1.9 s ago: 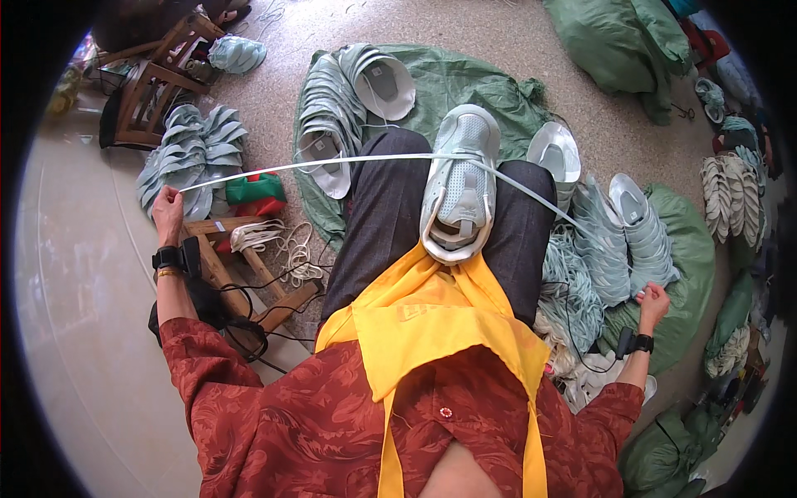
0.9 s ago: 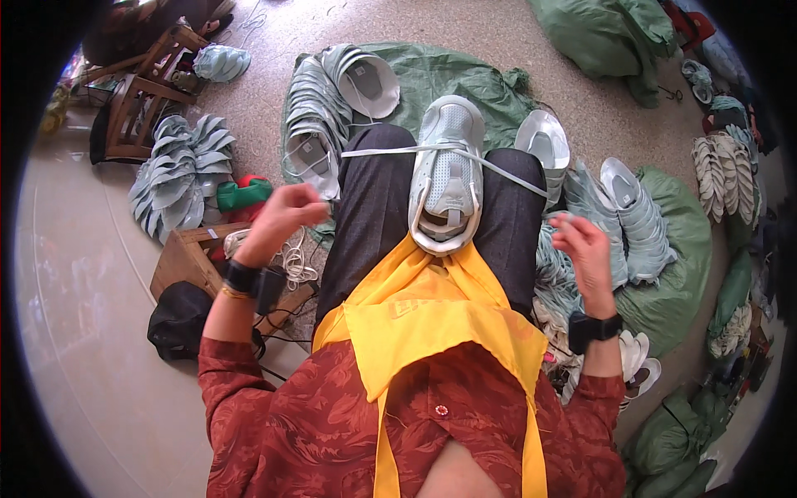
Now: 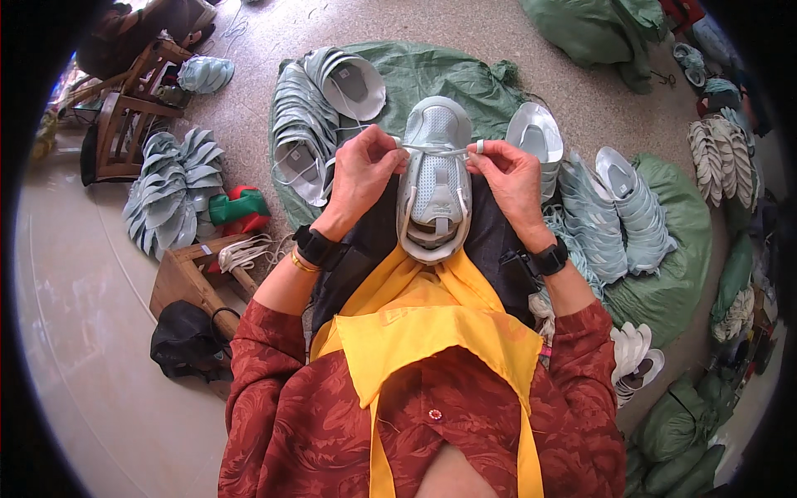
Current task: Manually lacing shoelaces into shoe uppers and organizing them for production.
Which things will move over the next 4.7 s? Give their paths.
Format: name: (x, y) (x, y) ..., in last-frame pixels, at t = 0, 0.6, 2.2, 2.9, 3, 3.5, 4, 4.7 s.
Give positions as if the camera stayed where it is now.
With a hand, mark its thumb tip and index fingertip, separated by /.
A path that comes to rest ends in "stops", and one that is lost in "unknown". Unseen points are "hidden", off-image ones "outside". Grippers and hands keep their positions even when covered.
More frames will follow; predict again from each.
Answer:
light blue flat shoelace: (436, 149) (434, 151) (437, 150) (440, 150) (442, 151) (440, 151) (425, 156) (463, 158)
left hand: (400, 151)/(394, 152) (397, 154)/(393, 154) (415, 154)/(403, 150) (420, 166)/(412, 153) (419, 169)/(415, 154) (416, 172)/(416, 155) (414, 170)/(413, 156) (420, 154)/(409, 150)
right hand: (477, 153)/(471, 147) (467, 157)/(465, 149) (464, 163)/(473, 149) (469, 163)/(472, 158) (472, 164)/(473, 159) (471, 167)/(465, 162) (433, 165)/(435, 159) (616, 161)/(614, 169)

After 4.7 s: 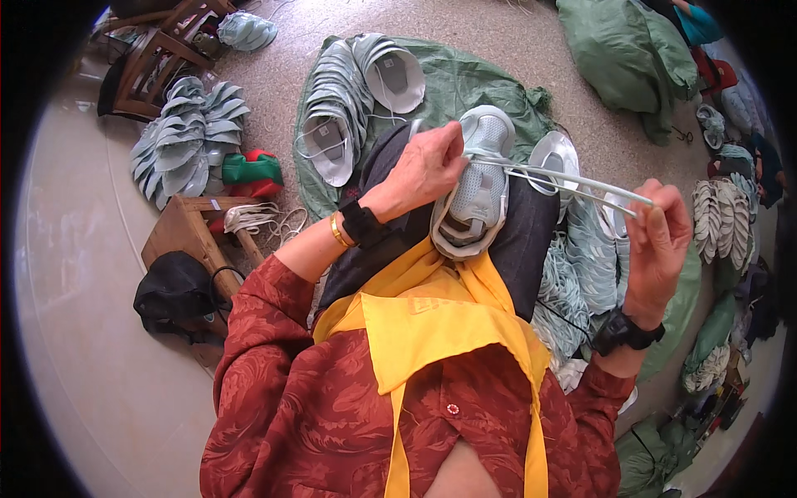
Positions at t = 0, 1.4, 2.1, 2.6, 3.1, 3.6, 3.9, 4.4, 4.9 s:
light blue flat shoelace: (511, 167) (474, 155) (478, 161) (480, 158) (481, 162) (478, 161) (479, 162) stops
left hand: (464, 155)/(455, 149) (407, 143)/(398, 148) (439, 155)/(435, 147) (465, 162)/(451, 154) (466, 158)/(460, 151) (458, 147)/(455, 139) (463, 149)/(458, 150) (465, 157)/(458, 153) (465, 163)/(459, 155)
right hand: (645, 197)/(641, 204) (634, 214)/(632, 219) (536, 186)/(531, 184) (506, 168)/(507, 168) (496, 179)/(501, 172) (493, 173)/(496, 166) (503, 176)/(508, 170) (498, 194)/(505, 192) (535, 197)/(538, 195)

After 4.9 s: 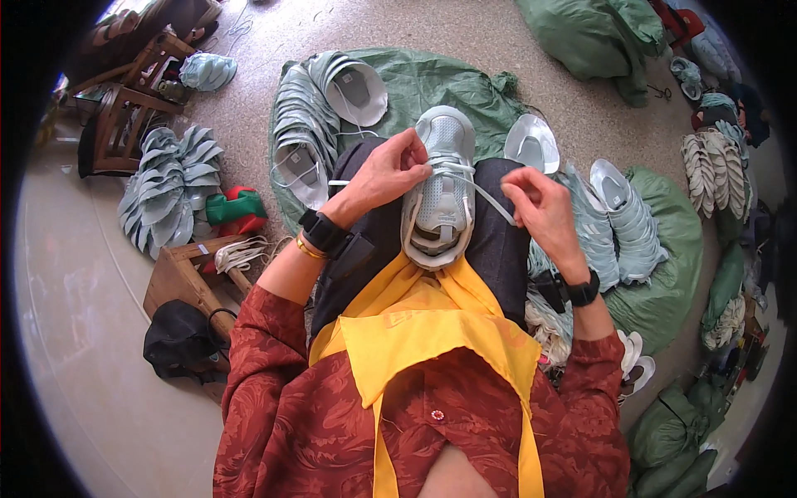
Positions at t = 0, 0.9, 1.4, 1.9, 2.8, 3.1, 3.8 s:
left hand: (429, 169)/(422, 162) (422, 172)/(409, 166) (401, 187)/(391, 183) (422, 180)/(413, 173) (410, 157)/(408, 152) (406, 169)/(403, 163) (400, 170)/(396, 169)
right hand: (507, 191)/(510, 188) (460, 178)/(465, 160) (470, 191)/(477, 181) (468, 179)/(470, 170) (472, 172)/(460, 171) (475, 187)/(472, 173) (496, 185)/(492, 177)

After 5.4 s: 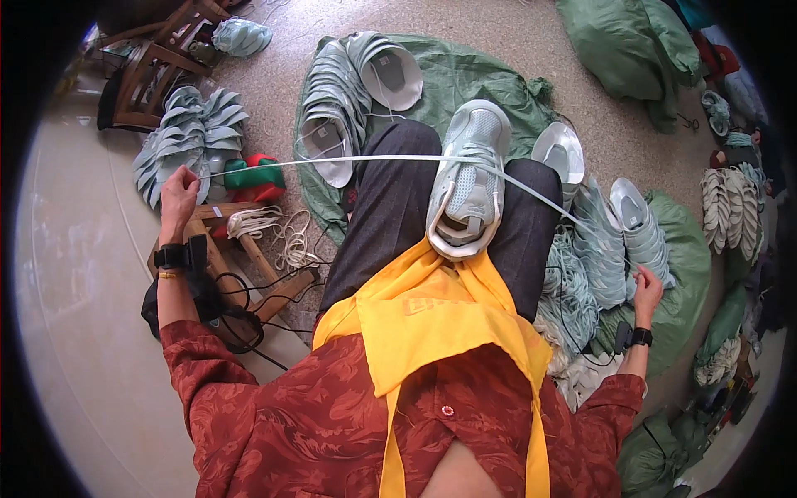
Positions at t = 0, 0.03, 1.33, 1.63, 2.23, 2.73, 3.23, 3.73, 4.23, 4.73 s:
light blue mesh shoe upper: (468, 179) (468, 179) (450, 176) (451, 179) (461, 181) (460, 181) (461, 180) stops
left hand: (194, 181)/(191, 179) (194, 181)/(192, 179) (428, 164)/(423, 162) (432, 160)/(425, 158) (433, 159)/(431, 156) (437, 162)/(435, 159) (444, 162)/(441, 156) (448, 164)/(442, 157) (455, 179)/(443, 163) (447, 178)/(445, 162)
right hand: (641, 273)/(640, 264) (640, 273)/(639, 266) (512, 175)/(510, 162) (509, 172)/(505, 161) (503, 174)/(503, 169) (501, 175)/(503, 169) (505, 174)/(506, 168) (503, 176)/(506, 173) (498, 193)/(508, 174) (508, 187)/(512, 176)

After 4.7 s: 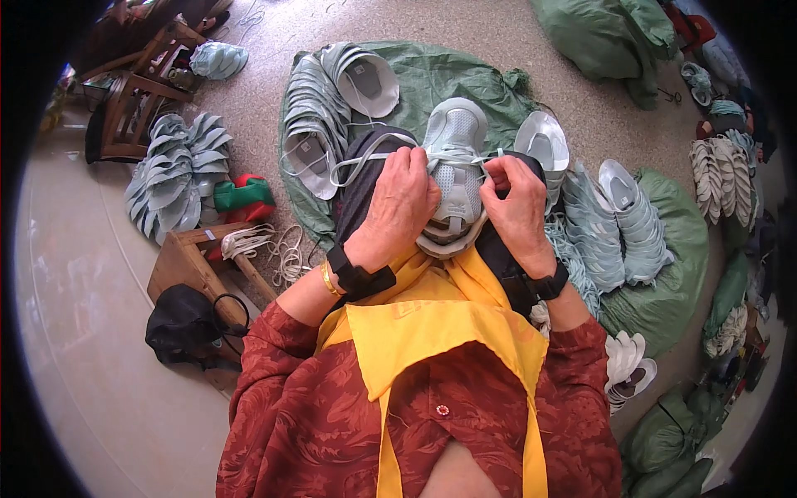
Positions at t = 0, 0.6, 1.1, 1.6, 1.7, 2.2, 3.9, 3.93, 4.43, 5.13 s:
light blue flat shoelace: (453, 157) (452, 157) (429, 162) (446, 158) (461, 160) (500, 163) (457, 171) (458, 170) (462, 175) (458, 169)
left hand: (427, 180)/(423, 164) (423, 178)/(424, 163) (421, 170)/(422, 161) (419, 166)/(418, 160) (420, 166)/(418, 161) (479, 174)/(480, 164) (432, 157)/(425, 163) (433, 156)/(426, 164) (438, 172)/(431, 162) (438, 174)/(425, 173)
right hand: (489, 182)/(492, 170) (485, 180)/(487, 175) (438, 170)/(441, 164) (480, 163)/(484, 165) (547, 157)/(546, 166) (572, 132)/(551, 136) (498, 189)/(497, 187) (497, 189)/(497, 188) (536, 209)/(536, 215) (480, 170)/(480, 159)

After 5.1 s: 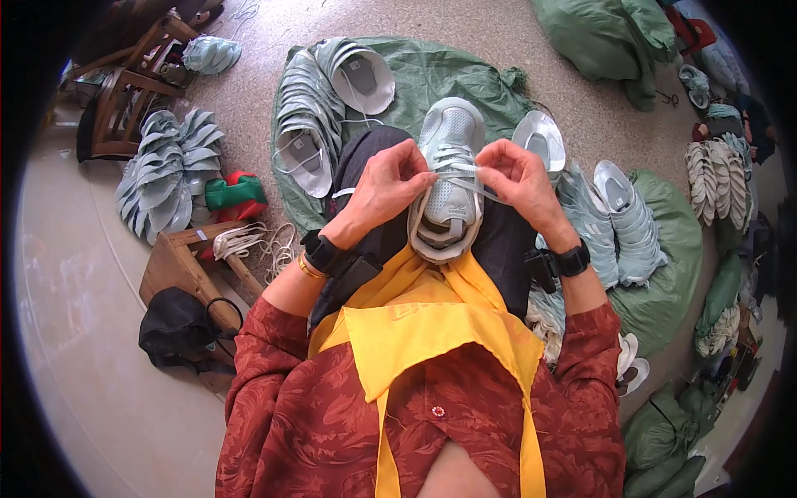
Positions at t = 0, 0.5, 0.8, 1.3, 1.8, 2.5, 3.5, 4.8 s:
light blue flat shoelace: (455, 171) (447, 174) (446, 176) (447, 158) (451, 164) (439, 157) (423, 151) (437, 144)
left hand: (434, 175)/(421, 175) (393, 186)/(377, 183) (403, 187)/(388, 182) (412, 100)/(399, 98) (475, 140)/(466, 132) (397, 118)/(389, 123) (438, 202)/(443, 192) (431, 174)/(426, 170)
right hand: (478, 172)/(478, 160) (477, 186)/(482, 172) (481, 198)/(486, 195) (481, 203)/(483, 203) (499, 188)/(494, 189) (542, 231)/(535, 227) (454, 206)/(454, 204) (462, 224)/(458, 220)

